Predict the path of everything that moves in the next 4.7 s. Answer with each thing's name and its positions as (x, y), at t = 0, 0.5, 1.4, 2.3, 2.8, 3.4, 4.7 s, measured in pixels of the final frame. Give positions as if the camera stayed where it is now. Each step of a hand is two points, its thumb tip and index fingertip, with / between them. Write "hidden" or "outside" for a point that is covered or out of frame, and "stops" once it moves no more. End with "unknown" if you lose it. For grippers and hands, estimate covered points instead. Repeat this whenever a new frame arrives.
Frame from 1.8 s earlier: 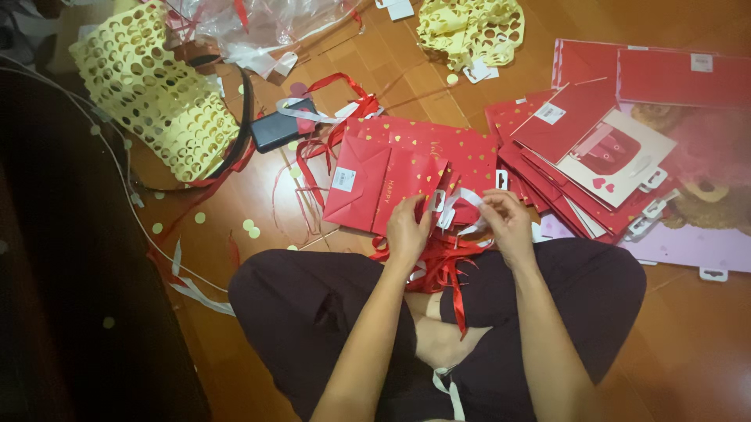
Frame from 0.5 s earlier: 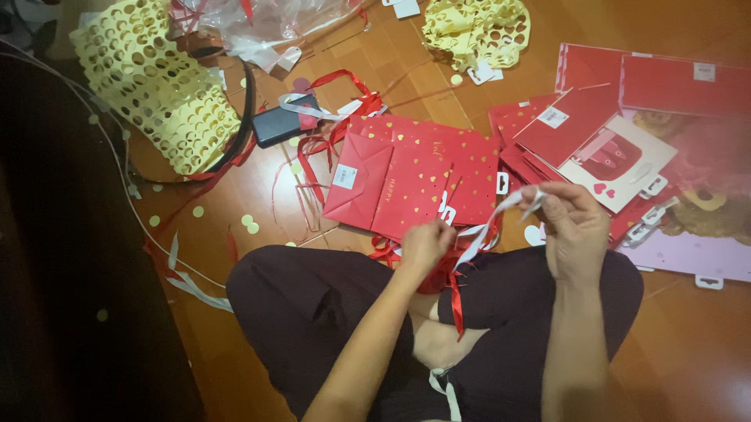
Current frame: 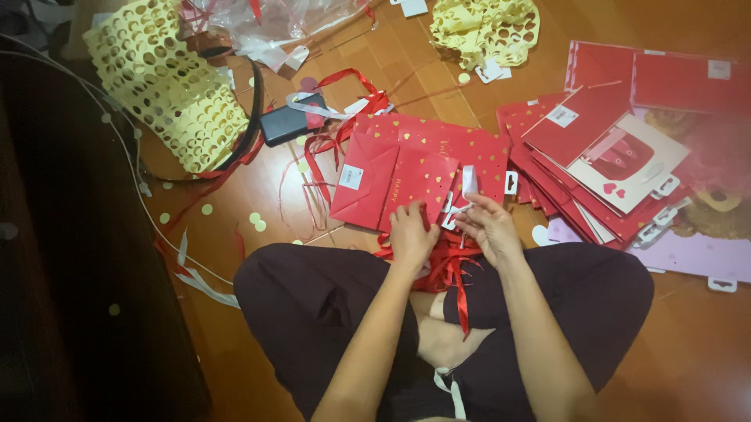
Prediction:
white ribbon: (468, 188) (471, 185) (496, 216) (510, 223) stops
red ribbon handle: hidden hidden (441, 216) (441, 208) (439, 209) (432, 207) (390, 189)
left hand: (433, 225)/(419, 202) (431, 216)/(428, 207) (421, 207)/(420, 199) (430, 209)/(431, 202) (432, 211)/(431, 200) (428, 207)/(427, 205) (345, 159)/(346, 152)
right hand: (471, 209)/(467, 196) (452, 206)/(450, 203) (489, 237)/(486, 228) (446, 204)/(448, 198) (441, 209)/(445, 208) (440, 214)/(447, 195) (433, 215)/(435, 221)

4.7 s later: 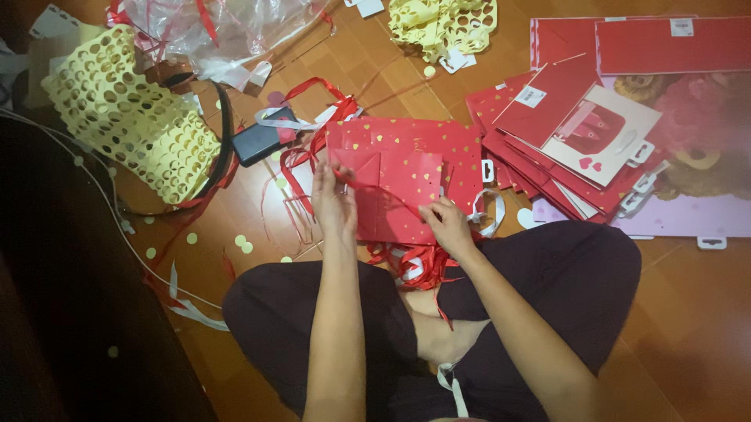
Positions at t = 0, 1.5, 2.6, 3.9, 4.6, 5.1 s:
small red gift bag with gold hearts: (387, 196) (380, 216) (383, 217) (373, 209) (376, 210) (398, 194)
red ribbon handle: (378, 190) (426, 219) (445, 199) (452, 195) (427, 187) (418, 179)
left hand: (325, 167)/(326, 160) (421, 201)/(417, 201) (404, 187)/(412, 196) (421, 216)/(409, 217) (411, 216)/(404, 211) (397, 213)/(402, 204)
right hand: (422, 210)/(425, 216) (432, 207)/(431, 202) (463, 192)/(461, 193) (431, 224)/(424, 215) (444, 203)/(443, 198) (455, 201)/(465, 169)

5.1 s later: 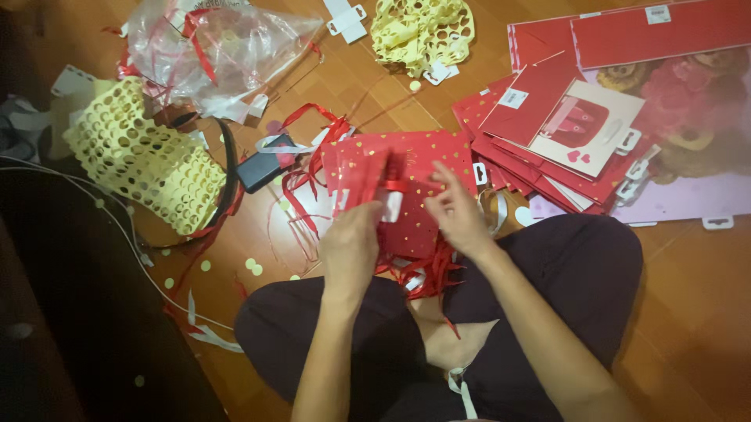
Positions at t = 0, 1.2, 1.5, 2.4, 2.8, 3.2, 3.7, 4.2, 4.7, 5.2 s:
small red gift bag with gold hearts: (370, 199) (391, 238) (351, 210) (379, 218) (382, 217) (380, 218) (381, 216) (379, 223) stops
red ribbon handle: (395, 185) (375, 233) hidden hidden hidden hidden hidden hidden hidden hidden
left hand: (370, 217)/(374, 208) (347, 238)/(360, 222) (391, 231)/(391, 221) (427, 243)/(417, 207) (420, 241)/(418, 208) (418, 241)/(417, 208) (440, 241)/(418, 200) (421, 226)/(423, 200) (408, 218)/(408, 191) (416, 213)/(428, 215)
right hand: (431, 203)/(438, 171) (413, 316)/(387, 263) (403, 223)/(405, 223) (513, 204)/(515, 201) (508, 202)/(509, 200) (510, 201)/(514, 201) (492, 205)/(500, 197) (435, 216)/(437, 217) (455, 223)/(454, 218) (430, 239)/(426, 238)

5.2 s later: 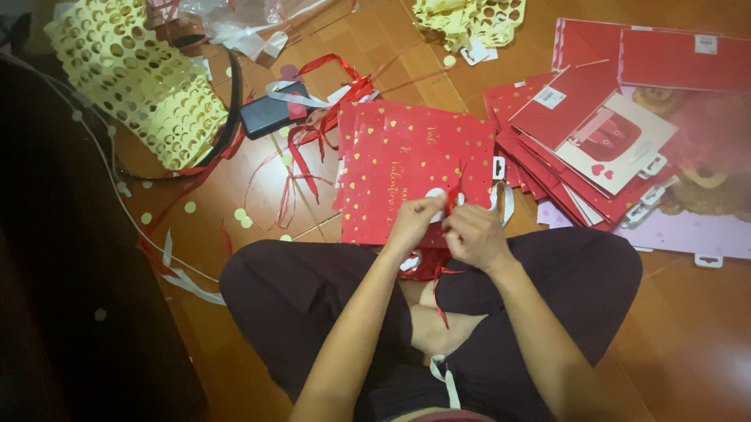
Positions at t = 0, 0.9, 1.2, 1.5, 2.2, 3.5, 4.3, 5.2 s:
small red gift bag with gold hearts: (401, 202) (403, 200) (403, 198) (405, 191) (404, 191) (406, 183) stops
red ribbon handle: (452, 202) (460, 206) (481, 217) (472, 216) (444, 213) (449, 219) (447, 216) (435, 212)
heart-shaped gift tag: (435, 199) (445, 202) (439, 200) (433, 198) (421, 194) (431, 200) hidden hidden
left hand: (441, 198)/(451, 202) (461, 213)/(461, 209) (455, 254)/(441, 193) (427, 218)/(435, 179) (444, 218)/(430, 187) (426, 214)/(414, 179) (444, 208)/(436, 203) (428, 202)/(425, 202)
right hand: (455, 228)/(451, 226) (468, 195)/(460, 192) (507, 181)/(502, 173) (484, 187)/(479, 185) (448, 209)/(447, 208) (454, 210)/(454, 203) (451, 208)/(453, 200) (444, 208)/(441, 200)

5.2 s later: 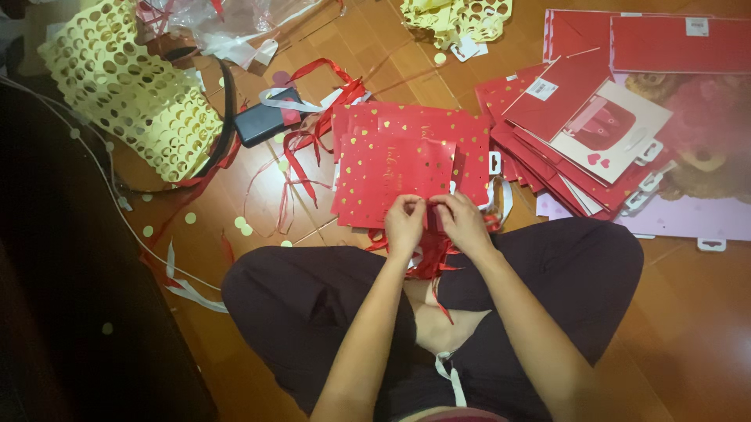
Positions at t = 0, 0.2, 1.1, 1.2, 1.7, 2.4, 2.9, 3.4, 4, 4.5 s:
small red gift bag with gold hearts: (397, 184) (394, 186) (393, 188) (393, 189) (394, 189) (393, 199) (398, 197) (405, 193) stops
red ribbon handle: (428, 211) (422, 200) (421, 183) (421, 197) (435, 195) (433, 209) (427, 207) (446, 200) (477, 185) (454, 204)
heart-shaped gift tag: hidden hidden hidden hidden (436, 226) (426, 244) (421, 242) (431, 226) hidden hidden
left hand: (422, 202)/(419, 202) (409, 186)/(409, 185) (413, 144)/(411, 136) (420, 153)/(420, 144) (433, 182)/(431, 179) (435, 198)/(433, 198) (403, 171)/(423, 186) (399, 171)/(425, 183) (465, 220)/(445, 182) (448, 216)/(442, 212)
right hand: (438, 207)/(434, 199) (436, 211)/(436, 201) (438, 218)/(428, 204) (442, 215)/(435, 191) (445, 199)/(448, 178) (444, 203)/(440, 201) (453, 201)/(449, 200) (509, 176)/(504, 175) (509, 172)/(507, 169) (473, 192)/(469, 189)

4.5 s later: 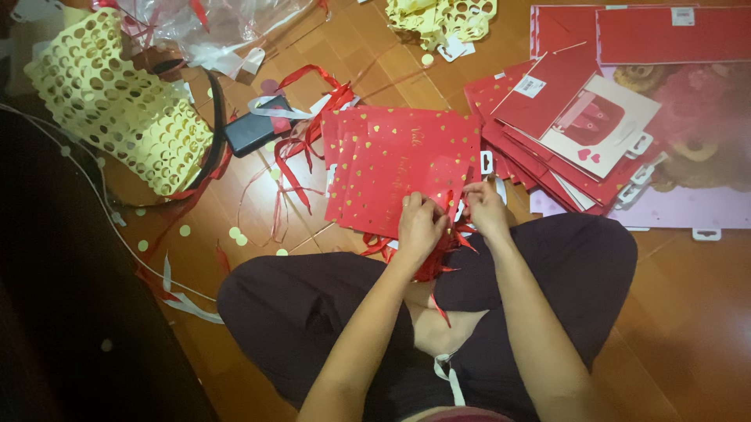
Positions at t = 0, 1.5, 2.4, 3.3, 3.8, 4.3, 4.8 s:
small red gift bag with gold hearts: (401, 195) (382, 192) (381, 190) (419, 196) (430, 188) (458, 175) (452, 206)
red ribbon handle: (451, 205) (414, 190) (419, 187) (449, 194) (458, 192) (474, 197) (514, 207)
left hand: (444, 218)/(438, 214) (422, 208)/(403, 196) (423, 212)/(420, 195) (431, 225)/(436, 204) (440, 227)/(444, 205) (456, 240)/(465, 217) (507, 297)/(505, 243)
right hand: (470, 192)/(465, 190) (430, 210)/(429, 199) (431, 219)/(429, 214) (459, 219)/(459, 201) (453, 239)/(454, 226) (464, 257)/(529, 184) (505, 213)/(539, 169)

